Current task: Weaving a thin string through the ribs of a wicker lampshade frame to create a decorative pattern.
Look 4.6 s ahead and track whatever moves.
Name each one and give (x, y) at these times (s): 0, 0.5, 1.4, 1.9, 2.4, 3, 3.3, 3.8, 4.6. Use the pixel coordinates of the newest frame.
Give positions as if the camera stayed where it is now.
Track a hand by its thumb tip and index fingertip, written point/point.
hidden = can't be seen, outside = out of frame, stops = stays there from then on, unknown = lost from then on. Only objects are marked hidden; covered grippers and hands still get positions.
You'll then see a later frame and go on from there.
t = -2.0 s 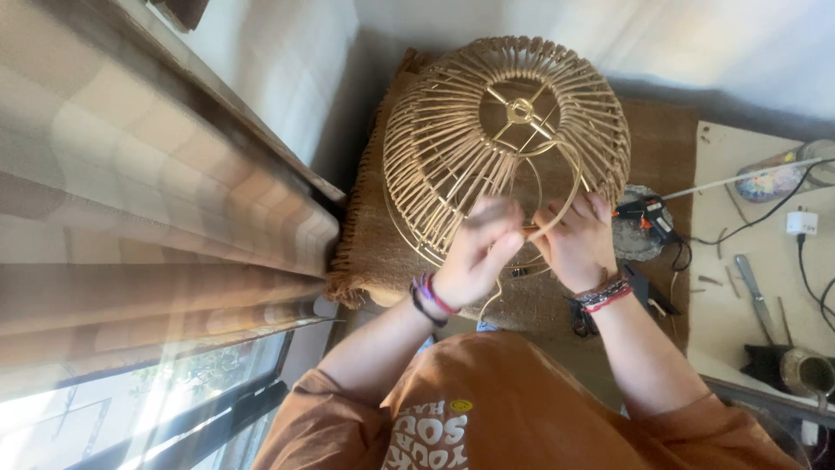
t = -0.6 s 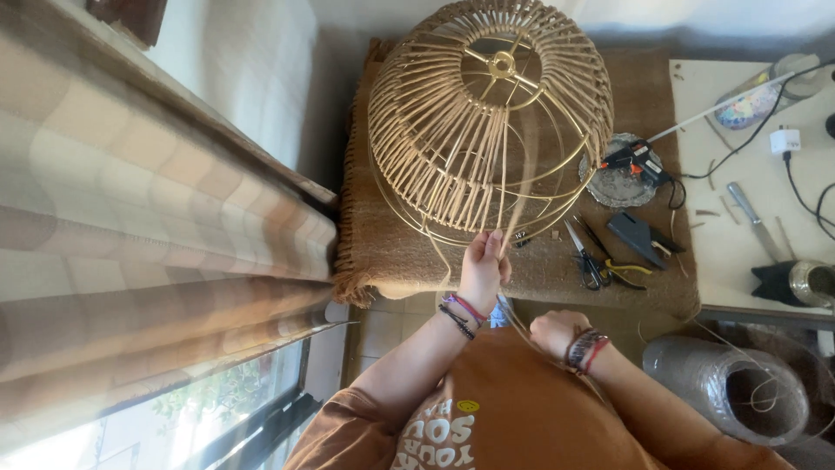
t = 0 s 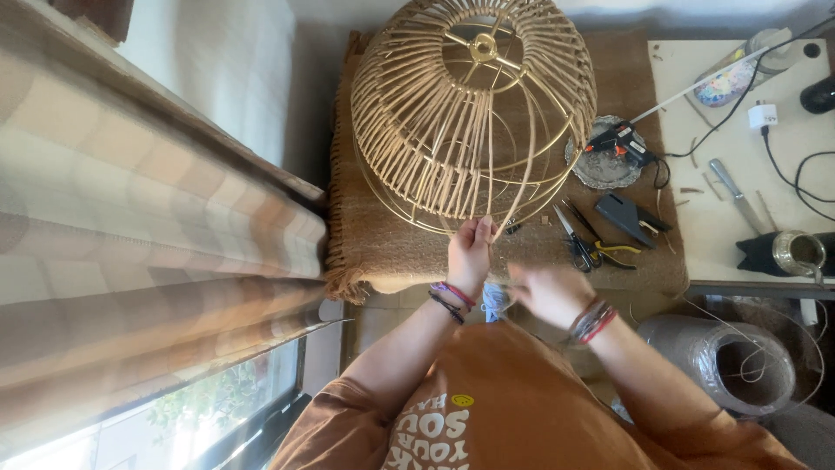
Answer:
thin tan wicker string: (504, 228) (502, 228) (543, 261) (490, 232) (500, 236) (492, 246) (489, 194) stops
left hand: (483, 219)/(493, 236) (485, 221)/(493, 237) (480, 218)/(493, 235) (483, 224)/(493, 238) (484, 226)/(494, 240) (486, 222)/(496, 235) (485, 221)/(497, 233) (477, 243)/(475, 210) (468, 249)/(479, 214)
right hand: (508, 291)/(524, 291) (506, 261)/(516, 256) (509, 281)/(514, 270) (498, 277)/(494, 252) (511, 278)/(511, 289) (508, 298)/(499, 291) (494, 176)/(489, 163) (495, 171)/(514, 164) (494, 168)/(515, 164)

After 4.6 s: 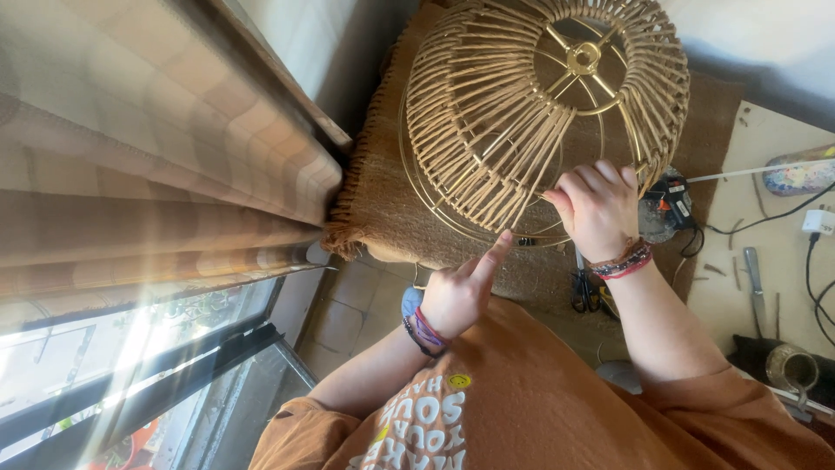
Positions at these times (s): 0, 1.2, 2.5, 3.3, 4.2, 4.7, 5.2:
thin tan wicker string: (519, 217) (539, 233) (551, 249) (559, 303) (566, 286) (507, 317) (529, 271)
left hand: (483, 268)/(509, 238) (545, 270)/(544, 268) (530, 210)/(555, 202) (523, 248)/(516, 254) (519, 247)/(519, 260) (513, 238)/(516, 253) (513, 240)/(517, 248)
right hand: (542, 194)/(564, 195) (547, 222)/(555, 224) (608, 208)/(591, 218) (560, 203)/(554, 184) (630, 198)/(537, 214) (502, 332)/(510, 347) (569, 213)/(548, 243)

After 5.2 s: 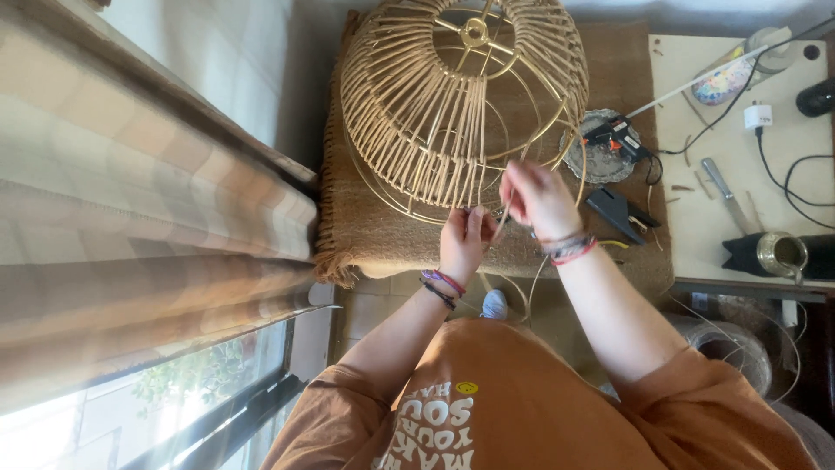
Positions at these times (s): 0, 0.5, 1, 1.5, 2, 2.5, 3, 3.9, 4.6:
thin tan wicker string: (500, 228) (490, 228) (490, 235) (492, 232) (478, 234) (515, 255) (543, 253) (482, 249) (464, 216)
left hand: (478, 208)/(485, 214) (473, 213)/(478, 220) (478, 210)/(479, 229) (471, 211)/(478, 222) (468, 213)/(472, 222) (462, 220)/(471, 236) (456, 212)/(473, 226) (465, 221)/(460, 220) (467, 233)/(472, 240)
right hand: (512, 162)/(504, 195) (499, 241)/(495, 204) (508, 315)/(519, 316) (503, 180)/(488, 185) (499, 203)/(492, 189) (514, 311)/(519, 319) (437, 277)/(446, 295) (500, 195)/(484, 216) (500, 176)/(501, 147)

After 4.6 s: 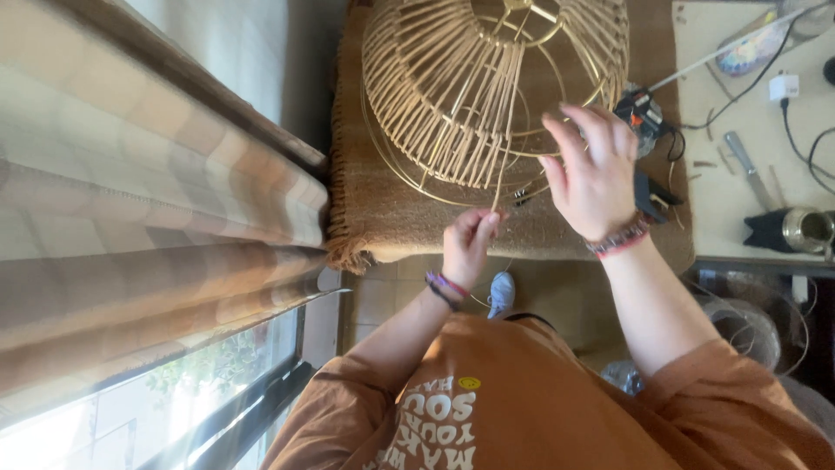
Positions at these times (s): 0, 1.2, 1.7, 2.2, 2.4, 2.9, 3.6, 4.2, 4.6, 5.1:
thin tan wicker string: (498, 196) (503, 164) (488, 214) (539, 222) (547, 182) (639, 196) (537, 229) (564, 182) (498, 260) (506, 229)
left hand: (499, 213)/(503, 222) (491, 187)/(490, 199) (481, 171)/(485, 181) (488, 191)/(476, 207) (502, 206)/(518, 213) (504, 199)/(517, 192) (493, 200)/(505, 202) (490, 205)/(493, 208) (491, 212)/(498, 217) (487, 197)/(491, 202)
right hand: (542, 152)/(543, 119) (532, 120)/(546, 113) (492, 161)/(494, 185) (522, 138)/(516, 142) (542, 185)/(524, 193) (686, 234)/(662, 236) (535, 187)/(515, 192) (571, 254)/(591, 222) (509, 284)/(515, 286) (539, 194)/(524, 208)

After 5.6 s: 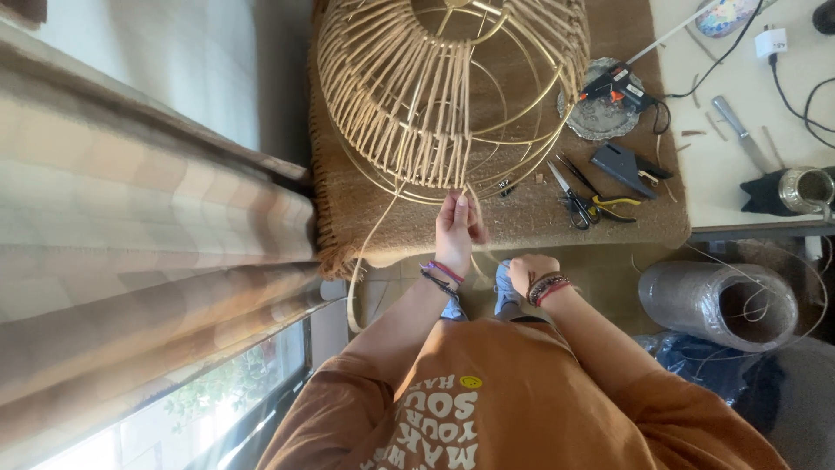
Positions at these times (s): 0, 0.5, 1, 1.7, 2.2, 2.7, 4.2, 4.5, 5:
thin tan wicker string: (479, 248) (501, 200) (558, 205) (584, 158) (585, 163) (615, 170) (607, 162) (605, 158) (568, 149)
wooden desk drawer with grey front: (759, 234) (759, 234) (759, 234) (787, 234) (781, 237) (762, 252) (785, 242) (775, 249) (778, 242)
left hand: (461, 198)/(473, 205) (458, 196)/(468, 201) (497, 192)/(502, 191) (515, 185)/(527, 183) (517, 181)/(528, 180) (541, 179)/(553, 182) (533, 179)/(545, 179) (531, 180)/(543, 182) (513, 184)/(526, 191)
right hand: (514, 269)/(520, 278) (577, 252)/(577, 244) (698, 243)/(695, 243) (788, 233)/(744, 239) (753, 230)/(748, 235) (767, 261)/(771, 262) (766, 258)/(784, 247) (710, 283)/(718, 281) (711, 262)/(724, 260)

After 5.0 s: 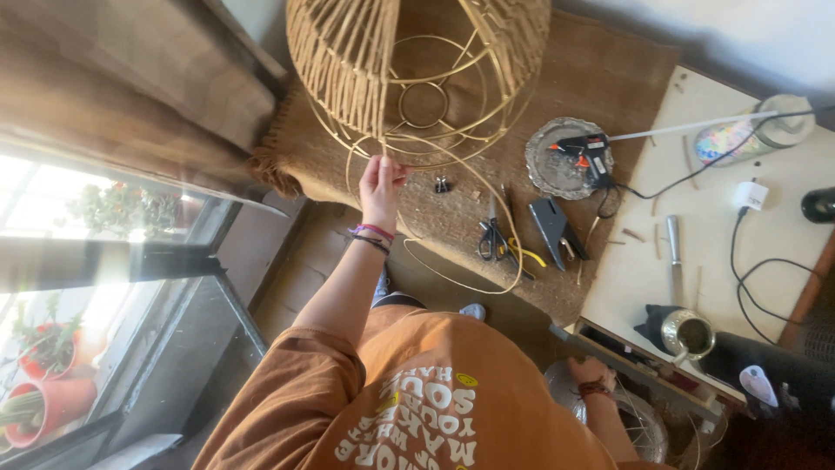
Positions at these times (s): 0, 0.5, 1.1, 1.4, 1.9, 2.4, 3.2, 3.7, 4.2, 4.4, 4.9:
thin tan wicker string: (450, 157) (440, 157) (375, 175) (476, 156) (373, 173) (408, 173) (411, 153) (392, 157) (325, 206) (337, 190) (353, 157)
left hand: (387, 157)/(396, 171) (381, 164)/(390, 176) (383, 166)/(388, 179) (378, 162)/(382, 177) (379, 164)/(382, 179) (372, 163)/(374, 166) (363, 150)/(365, 150) (366, 153)/(366, 155) (366, 144)/(364, 153) (369, 143)/(368, 157) (353, 12)/outside
right hand: (568, 357)/(585, 364) (501, 198)/(501, 188) (374, 175)/(373, 167) (433, 197)/(411, 223) (374, 177)/(389, 155) (382, 215)/(390, 200) (387, 172)/(382, 159) (390, 165)/(385, 159) (383, 191)/(390, 171) (362, 143)/(367, 128) (368, 129)/(373, 132)

